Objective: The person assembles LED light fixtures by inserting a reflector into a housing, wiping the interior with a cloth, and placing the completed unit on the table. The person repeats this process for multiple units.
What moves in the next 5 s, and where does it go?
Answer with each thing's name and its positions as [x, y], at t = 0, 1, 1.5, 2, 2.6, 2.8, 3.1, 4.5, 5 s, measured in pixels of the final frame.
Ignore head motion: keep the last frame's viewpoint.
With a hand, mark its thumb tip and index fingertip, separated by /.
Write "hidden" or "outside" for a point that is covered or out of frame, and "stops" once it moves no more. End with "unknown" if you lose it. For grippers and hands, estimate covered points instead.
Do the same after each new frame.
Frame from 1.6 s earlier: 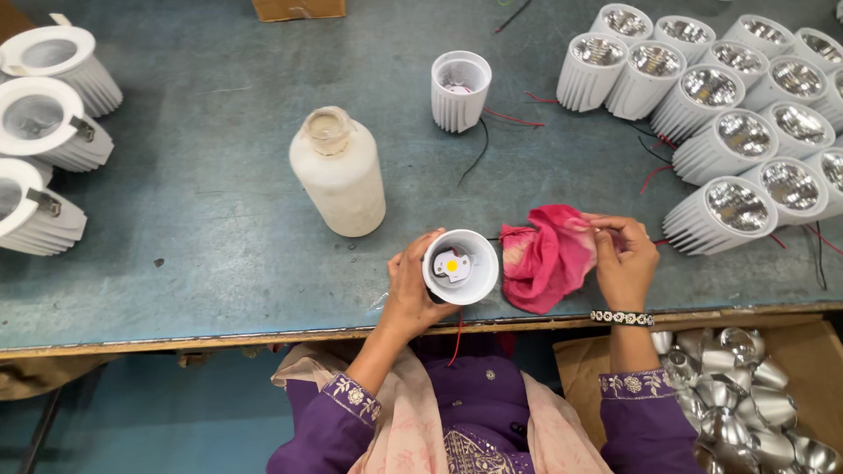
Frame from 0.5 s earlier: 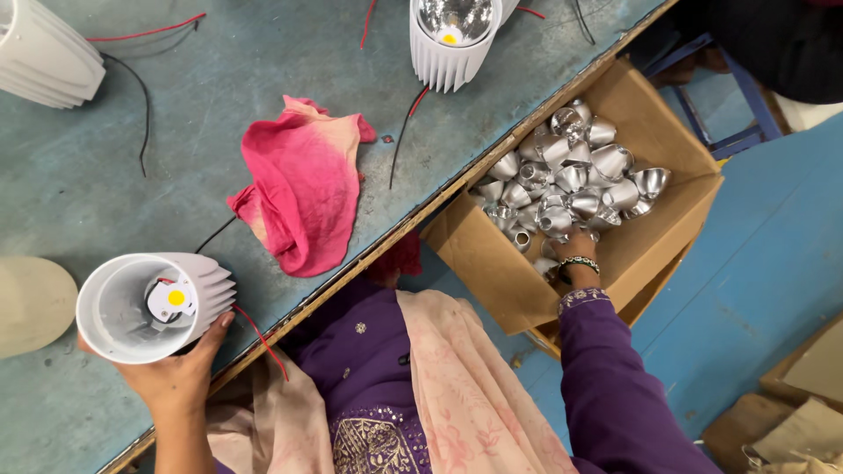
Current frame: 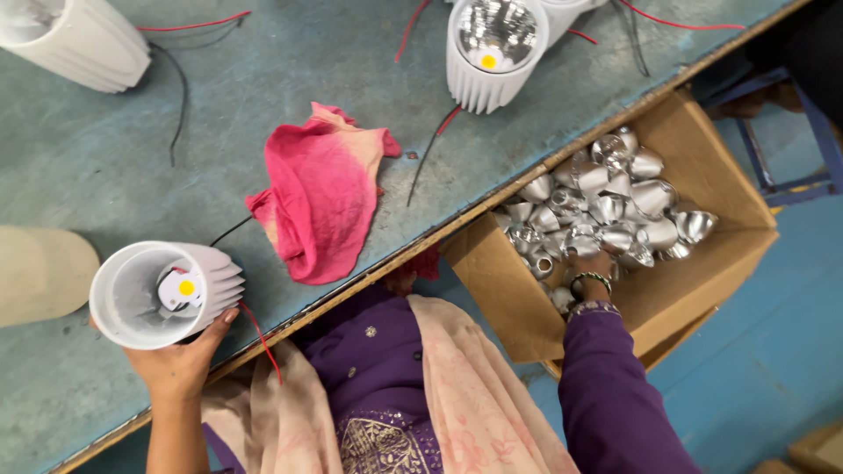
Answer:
white ribbed LED housing: [166, 294] [182, 288] [173, 294] [172, 300] [181, 292] [169, 303] [146, 324] [149, 318] [145, 315]
silver reflector cup: hidden [590, 236] [169, 331] [126, 325] [114, 331] [127, 328] [136, 330] [140, 320] [134, 319]
left hand: [234, 316]/[149, 282] [250, 300]/[129, 269] [244, 306]/[128, 272] [241, 306]/[130, 272] [250, 310]/[133, 273] [230, 330]/[130, 277] [144, 357]/[116, 291] [182, 324]/[130, 302] [137, 308]/[133, 282]
right hand: [565, 246]/[596, 250] [614, 224]/[598, 208] [227, 345]/[175, 261] [180, 328]/[117, 272] [208, 358]/[165, 325] [208, 356]/[168, 306] [216, 339]/[168, 305] [206, 347]/[172, 291] [202, 346]/[164, 298]

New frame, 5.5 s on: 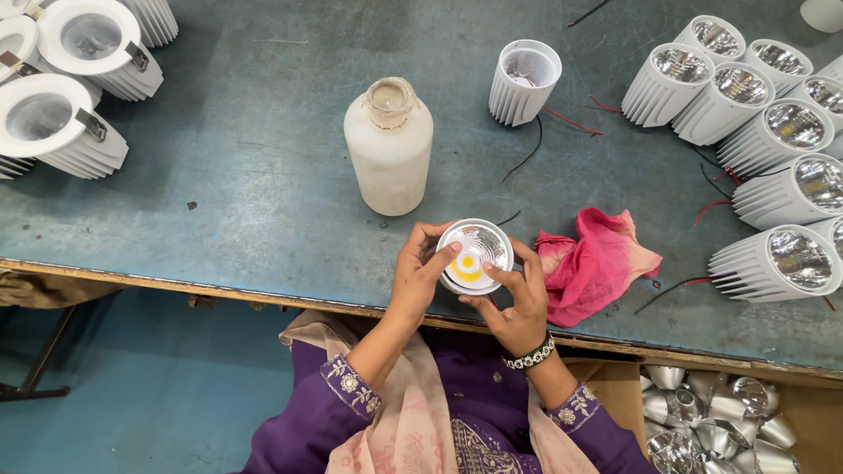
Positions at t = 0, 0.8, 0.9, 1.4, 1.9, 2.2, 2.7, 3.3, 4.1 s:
white ribbed LED housing: [473, 258] [466, 257] [468, 257] [468, 268] [476, 234] [610, 138] [721, 144] [716, 154] [716, 154]
white ribbed LED housing: [524, 83] [524, 83] [524, 83] [524, 83] [524, 83] [524, 83] [524, 83] [519, 89] [465, 259]
silver reflector cup: [474, 255] [470, 255] [473, 256] [470, 266] [494, 208] [617, 130] [736, 131] [734, 140] [734, 140]
left hand: [456, 244]/[452, 234] [440, 230]/[447, 221] [443, 234]/[450, 227] [451, 240]/[454, 234] [414, 244]/[419, 216] [438, 252]/[435, 230] [452, 251]/[452, 238] [455, 250]/[449, 229] [476, 301]/[435, 223]
right hand: [462, 296]/[486, 265] [453, 301]/[493, 249] [451, 305]/[492, 247] [449, 309]/[482, 262] [471, 241]/[495, 203] [568, 166]/[634, 137] [677, 145]/[757, 131] [502, 120]/[529, 102] [651, 242]/[654, 243]

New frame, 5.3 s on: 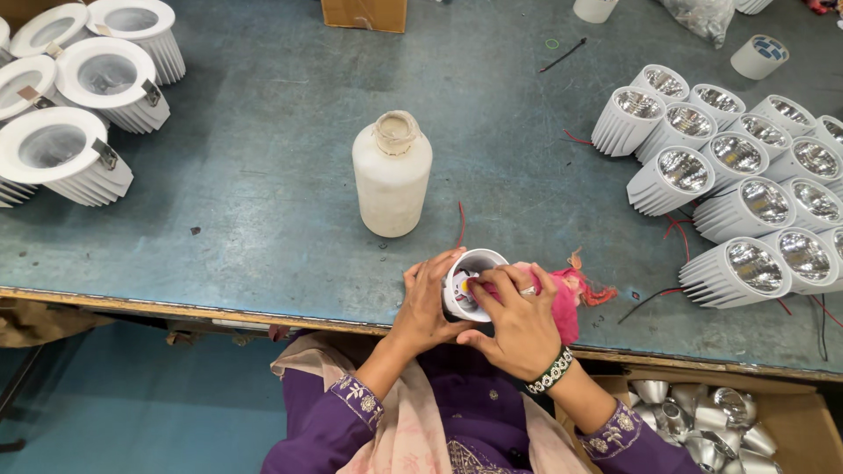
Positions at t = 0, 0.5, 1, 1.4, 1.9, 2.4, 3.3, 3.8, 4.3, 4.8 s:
right hand: [453, 337]/[470, 281] [464, 351]/[470, 297] [456, 347]/[475, 293] [450, 335]/[475, 285] [451, 343]/[478, 286] [462, 356]/[470, 292] [452, 343]/[476, 293] [460, 347]/[480, 296] [456, 340]/[473, 285] [450, 342]/[472, 293]

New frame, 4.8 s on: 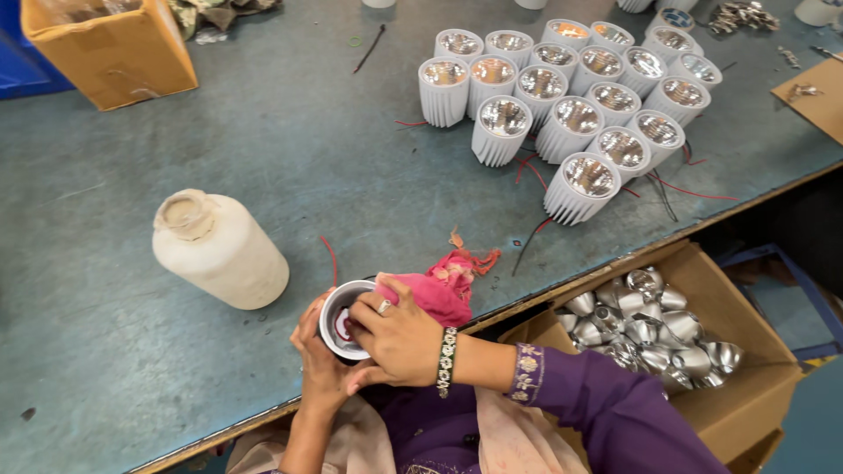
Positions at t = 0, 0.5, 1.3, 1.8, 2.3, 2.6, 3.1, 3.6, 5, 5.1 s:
pink cloth: [435, 291] [428, 299] [437, 301] [442, 290] [437, 294] [442, 290] [444, 252] stops
right hand: [351, 391]/[357, 329] [344, 392]/[357, 333] [350, 392]/[361, 326] [360, 380]/[363, 332] [355, 376]/[362, 331] [356, 378]/[360, 341] [519, 224]/[513, 216] [629, 362]/[631, 378] [611, 299]/[611, 314] [624, 297]/[616, 312]

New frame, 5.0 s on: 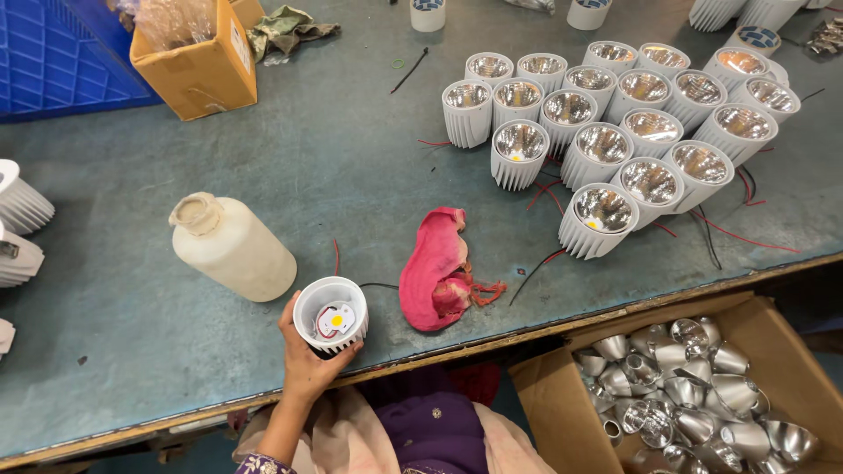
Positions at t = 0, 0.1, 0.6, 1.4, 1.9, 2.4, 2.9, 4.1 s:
silver reflector cup: hidden hidden [679, 385] [648, 399] [644, 394] [647, 397] hidden [522, 332]
right hand: [635, 334]/[637, 351] [651, 334]/[644, 350] [708, 387]/[679, 360] [604, 405]/[623, 384] [585, 371]/[609, 378] [588, 373]/[617, 376] [586, 374]/[615, 370] [529, 349]/[509, 298]

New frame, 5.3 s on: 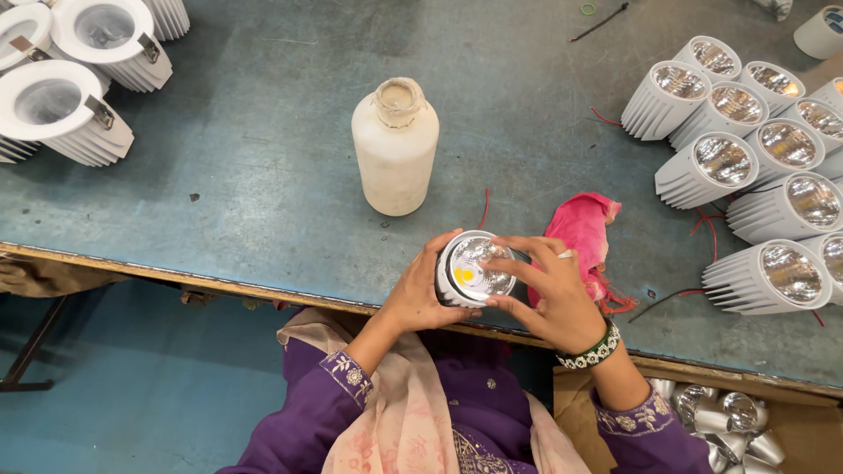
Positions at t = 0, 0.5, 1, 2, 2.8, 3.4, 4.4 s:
right hand: [489, 302]/[485, 265] [478, 298]/[487, 263] [490, 300]/[480, 261] [485, 297]/[485, 250] [499, 255]/[484, 236] [495, 258]/[479, 241] [494, 295]/[479, 262]

